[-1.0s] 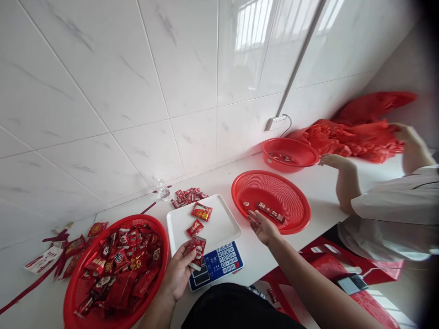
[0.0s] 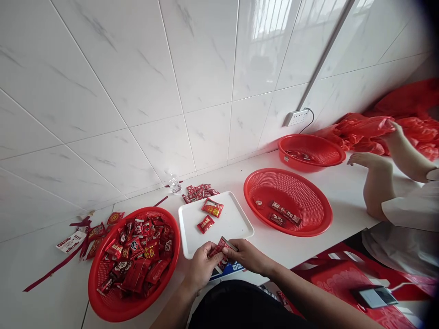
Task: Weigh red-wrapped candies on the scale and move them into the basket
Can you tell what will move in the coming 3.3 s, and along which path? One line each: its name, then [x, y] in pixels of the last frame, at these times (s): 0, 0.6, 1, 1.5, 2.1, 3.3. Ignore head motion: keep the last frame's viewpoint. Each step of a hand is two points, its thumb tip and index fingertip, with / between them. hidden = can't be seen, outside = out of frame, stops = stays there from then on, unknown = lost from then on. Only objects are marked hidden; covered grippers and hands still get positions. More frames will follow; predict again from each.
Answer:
red candy packet with white lettering: [221, 249] [262, 211] [273, 216] [273, 216] [273, 216] hidden
small red candy packet: [206, 224] [206, 224] [207, 221] [198, 233] [201, 240] [214, 243]
large red and yellow packet: [213, 207] [213, 207] [213, 207] [211, 207] [222, 223] [257, 213]
left hand: [224, 251]/[225, 253] [211, 237]/[213, 227] [210, 233]/[215, 226] [200, 241]/[196, 224] [201, 239]/[204, 235] [216, 242]/[217, 240]
right hand: [221, 250]/[230, 258] [267, 213]/[265, 215] [247, 213]/[244, 214] [214, 224]/[207, 211] [230, 224]/[226, 219] [257, 211]/[256, 214]

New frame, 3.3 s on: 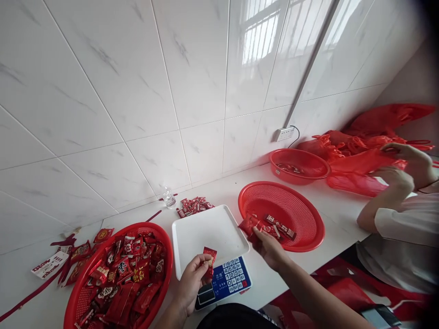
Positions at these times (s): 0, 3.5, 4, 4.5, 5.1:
large orange-red packet: hidden hidden hidden [148, 275] [207, 261]
right hand: [252, 226]/[251, 229] [230, 265]/[217, 253] [229, 265]/[218, 253] [220, 265]/[214, 253] [207, 257]/[207, 260]

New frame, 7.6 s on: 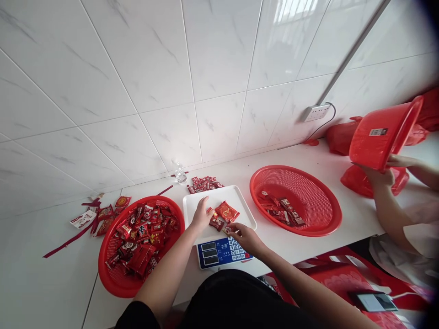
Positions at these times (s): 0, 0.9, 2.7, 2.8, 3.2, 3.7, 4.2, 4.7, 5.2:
handful of red candies: hidden hidden hidden hidden hidden hidden hidden [152, 236] [208, 236]
left hand: [213, 211]/[211, 197] [217, 228]/[220, 220] [180, 231]/[178, 225] unknown
right hand: [229, 231]/[227, 228] [225, 222]/[221, 211] [236, 232]/[233, 223] [237, 233]/[233, 224] [235, 233]/[231, 225] [235, 234]/[230, 226] [234, 234]/[229, 226] [231, 233]/[226, 227] [212, 247]/[214, 245]

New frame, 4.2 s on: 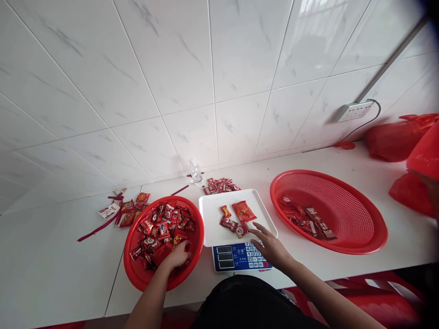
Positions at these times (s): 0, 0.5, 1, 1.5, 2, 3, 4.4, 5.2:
dark red candy with white print: [228, 224] [228, 224] [228, 224] [228, 224] [228, 224] [234, 225] [233, 227] [237, 223]
handful of red candies: hidden [170, 232] [225, 239] [229, 251] [213, 240] [205, 241] [205, 240] [222, 245]
left hand: [192, 254]/[193, 247] [176, 225]/[175, 224] [221, 227]/[219, 225] [222, 239]/[231, 245] [211, 231]/[214, 238] [202, 233]/[205, 237] [203, 232]/[205, 235] [228, 241]/[226, 245]
right hand: [253, 239]/[247, 230] [249, 238]/[244, 231] [230, 250]/[231, 249] [234, 244]/[237, 248] [241, 243]/[235, 236] [237, 234]/[229, 221] [243, 242]/[233, 232] [240, 238]/[235, 232]

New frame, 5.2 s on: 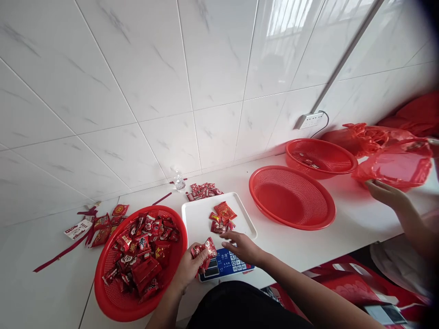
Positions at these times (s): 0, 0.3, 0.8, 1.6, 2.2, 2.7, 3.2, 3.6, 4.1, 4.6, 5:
handful of red candies: [204, 253] [212, 255] [210, 259] [206, 260] [200, 256] [184, 252] stops
red candy with gold print: hidden hidden hidden hidden [217, 241] [222, 215] [220, 214] [216, 215] [215, 219] stops
left hand: [210, 249]/[209, 252] [215, 249]/[216, 254] [210, 248]/[212, 254] [210, 252]/[210, 245] [203, 249]/[201, 240] [186, 245]/[185, 242] stops
right hand: [222, 244]/[217, 238] [217, 250]/[221, 252] [216, 251]/[220, 256] [215, 247]/[219, 252] [220, 241]/[225, 245] [228, 237]/[224, 224] [224, 231]/[219, 219] [220, 231]/[218, 218] [224, 228]/[221, 215] [230, 234]/[226, 226] [231, 235]/[229, 233]

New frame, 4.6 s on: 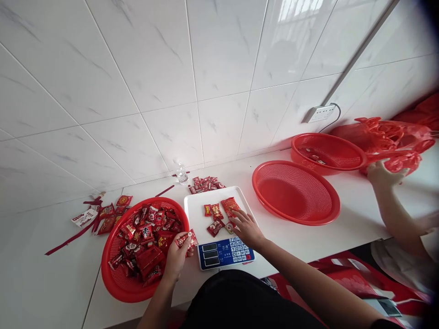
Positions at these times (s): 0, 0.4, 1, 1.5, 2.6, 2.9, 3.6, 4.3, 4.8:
large orange-red packet: [230, 207] [230, 207] [230, 207] [230, 207] [235, 217] [274, 196] [268, 186] stops
dark red candy with white print: [215, 228] [215, 228] [215, 228] [215, 228] [215, 228] [215, 228] [216, 228] [232, 226] [238, 226]
small candy with round emblem: [230, 228] [232, 227] [250, 212] [283, 206] [262, 193] stops
red candy with gold print: [217, 212] [217, 212] [217, 212] [217, 212] [217, 212] [217, 212] [217, 212] [217, 210] [252, 197]
right hand: [231, 227]/[228, 218] [232, 227]/[231, 225] [248, 210]/[250, 211] [280, 197]/[291, 192] [235, 218]/[232, 210] [270, 195]/[274, 190] [220, 236]/[212, 227] [217, 221]/[212, 215] [250, 200]/[247, 199]

